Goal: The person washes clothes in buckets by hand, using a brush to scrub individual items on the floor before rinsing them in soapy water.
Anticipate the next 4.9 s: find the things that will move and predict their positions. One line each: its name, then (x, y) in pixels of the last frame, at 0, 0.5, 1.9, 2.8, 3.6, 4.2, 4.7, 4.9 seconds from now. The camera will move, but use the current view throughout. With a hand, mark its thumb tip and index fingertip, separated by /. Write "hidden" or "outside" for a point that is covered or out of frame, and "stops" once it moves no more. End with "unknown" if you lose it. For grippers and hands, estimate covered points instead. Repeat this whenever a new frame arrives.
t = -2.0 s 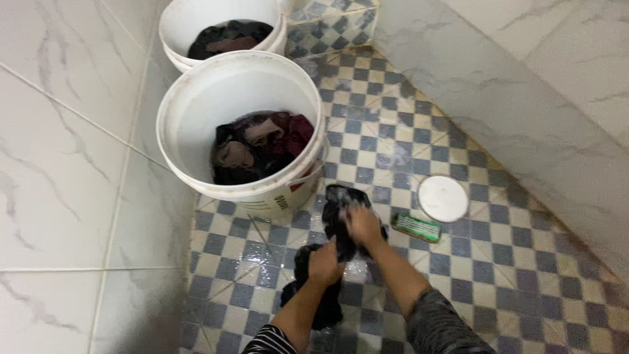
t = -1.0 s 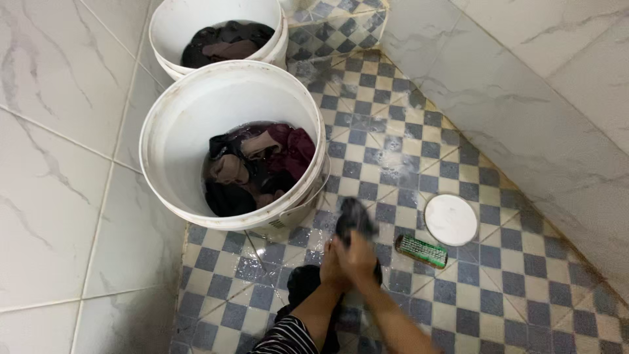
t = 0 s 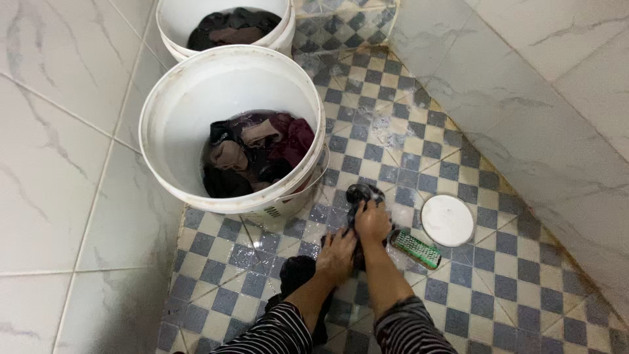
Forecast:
black garment: (344, 246) (354, 243) (323, 258) (332, 244) (336, 249) (336, 256) (332, 269) (334, 256)
left hand: (353, 262)/(352, 234) (372, 213)/(360, 204) (355, 276)/(344, 240) (356, 262)/(344, 235) (352, 270)/(343, 238) (343, 272)/(345, 242) (352, 267)/(348, 242) (348, 272)/(341, 251)
right hand: (362, 204)/(369, 206) (360, 256)/(382, 243) (332, 252)/(337, 242) (352, 205)/(361, 188) (354, 207)/(357, 190) (362, 205)/(373, 200) (346, 247)/(354, 244) (359, 208)/(367, 204)

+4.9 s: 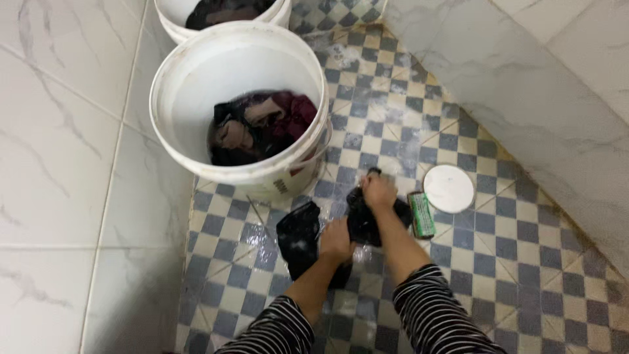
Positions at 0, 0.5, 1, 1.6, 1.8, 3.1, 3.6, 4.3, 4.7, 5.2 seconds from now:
black garment: (339, 228) (363, 190) (402, 216) (384, 185) (387, 183) (369, 195) (395, 134) stops
brown garment: (246, 126) (246, 126) (246, 126) (246, 126) (246, 126) (246, 126) (246, 126) (254, 141) (220, 98) (263, 144)
left hand: (353, 242)/(345, 224) (362, 210)/(329, 187) (363, 199)/(379, 201) (360, 190)/(377, 183) (352, 200)/(368, 187) (391, 218)/(383, 204) (322, 175)/(323, 148) (214, 154)/(205, 160) (210, 154)/(202, 158) (209, 154)/(200, 160)
right hand: (360, 183)/(368, 178) (372, 203)/(372, 195) (444, 210)/(418, 198) (411, 218)/(384, 198) (386, 211)/(366, 190) (354, 175)/(361, 160) (359, 95)/(369, 81) (268, 128)/(270, 119) (236, 91)/(246, 85) (263, 160)/(261, 153)

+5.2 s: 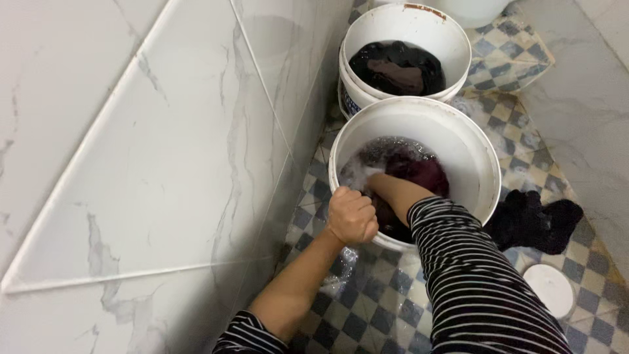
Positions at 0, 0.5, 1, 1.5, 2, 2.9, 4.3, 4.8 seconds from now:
brown garment: (362, 182) (432, 155) (619, 163) (503, 236) outside (449, 232) outside outside
maroon garment: (418, 175) (418, 175) (418, 175) (418, 175) (386, 189) (380, 195) (419, 209) (421, 241)
left hand: (372, 218)/(363, 221) (373, 216)/(364, 217) (489, 194)/(472, 190) outside (463, 263)/(469, 212) (449, 258)/(456, 199) (479, 272)/(470, 215) outside/(486, 330)
right hand: (359, 199)/(355, 189) (434, 137)/(434, 132) outside (502, 238)/(510, 213) outside (462, 263)/(450, 263) outside outside

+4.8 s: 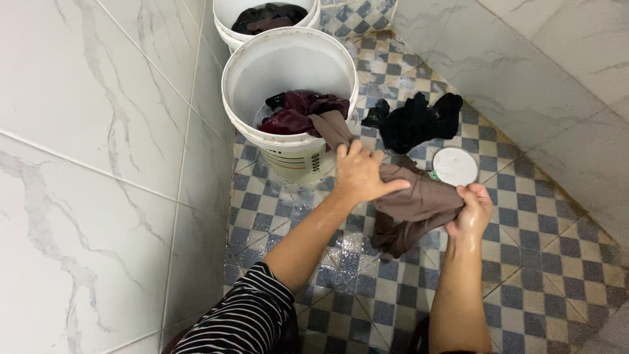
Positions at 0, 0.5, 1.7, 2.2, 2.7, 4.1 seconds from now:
brown garment: (405, 195) (378, 167) (407, 198) (402, 180) (376, 156) (373, 156)
scrub brush with green bristles: (433, 177) (433, 177) (433, 177) (433, 177) (433, 177) (408, 155)
left hand: (403, 182)/(374, 164) (416, 163)/(400, 161) (381, 209)/(358, 171) (409, 158)/(413, 155) (361, 174)/(370, 152) (352, 220)/(344, 213)
right hand: (451, 190)/(462, 188) (407, 180)/(415, 162) (435, 147)/(440, 152) (407, 193)/(419, 175) (441, 108)/(438, 92) (399, 173)/(407, 151)

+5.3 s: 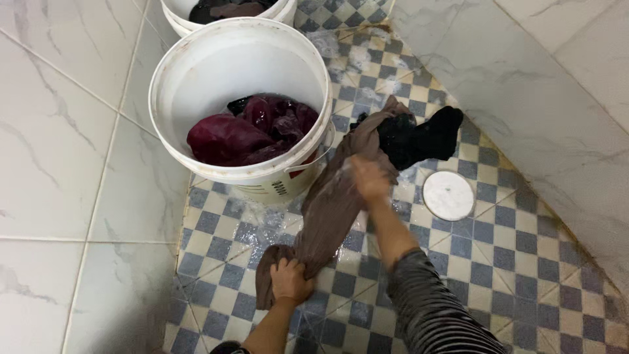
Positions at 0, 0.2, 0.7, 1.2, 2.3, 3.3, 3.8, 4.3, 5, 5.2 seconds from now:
brown garment: (332, 205) (340, 195) (324, 221) (315, 235) (334, 239) (334, 247) (335, 247) (334, 246) (332, 248) (329, 255)
scrub brush with green bristles: (366, 175) (326, 214) (378, 201) (340, 198) (371, 223) (402, 196) (390, 217) (404, 195) (368, 200) (383, 220)
left hand: (311, 281)/(305, 272) (314, 279)/(308, 271) (279, 306)/(266, 294) (314, 284)/(301, 273) (320, 298)/(322, 286) (328, 289)/(305, 252) (309, 284)/(308, 258) (317, 286)/(310, 258) (327, 296)/(313, 259) (321, 298)/(301, 262)
right hand: (357, 176)/(358, 160) (331, 193)/(333, 176) (372, 190)/(376, 184) (340, 186)/(339, 179) (363, 220)/(362, 221) (395, 192)/(402, 179) (387, 205)/(378, 218) (388, 193)/(389, 189) (354, 201)/(372, 190) (369, 215)/(390, 206)

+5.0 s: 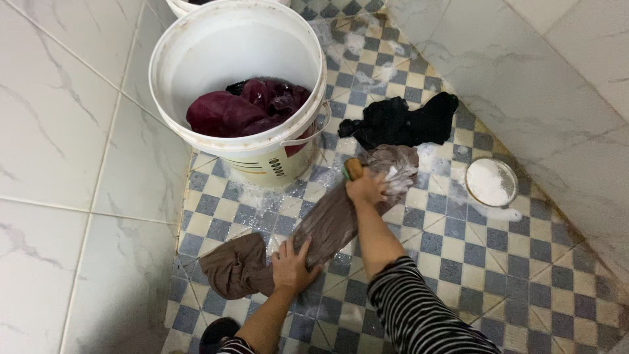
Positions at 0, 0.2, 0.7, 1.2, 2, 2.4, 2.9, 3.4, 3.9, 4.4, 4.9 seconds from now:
brown garment: (324, 224) (321, 231) (332, 182) (339, 226) (351, 224) (349, 223) (361, 211) (371, 89) (377, 186) (386, 178) (360, 243)
scrub brush with green bristles: (357, 174) (372, 189) (433, 157) (339, 236) (408, 173) (398, 170) (415, 198) (409, 177) (406, 211) (390, 197) (358, 202)
left hand: (320, 270)/(306, 235) (314, 272)/(295, 238) (290, 233)/(294, 223) (340, 252)/(334, 231) (342, 248)/(343, 225) (343, 252)/(345, 229) (392, 161)/(376, 156) (372, 69)/(415, 60) (344, 241)/(320, 227) (388, 190)/(379, 172) (354, 286)/(347, 273)
right hand: (346, 181)/(364, 170) (360, 193)/(380, 185) (423, 157)/(432, 151) (336, 232)/(342, 230) (390, 167)/(403, 162) (382, 171)/(407, 155) (411, 197)/(409, 190) (404, 177)/(397, 160) (399, 205)/(406, 199) (380, 185)/(391, 180) (357, 216)/(365, 199)

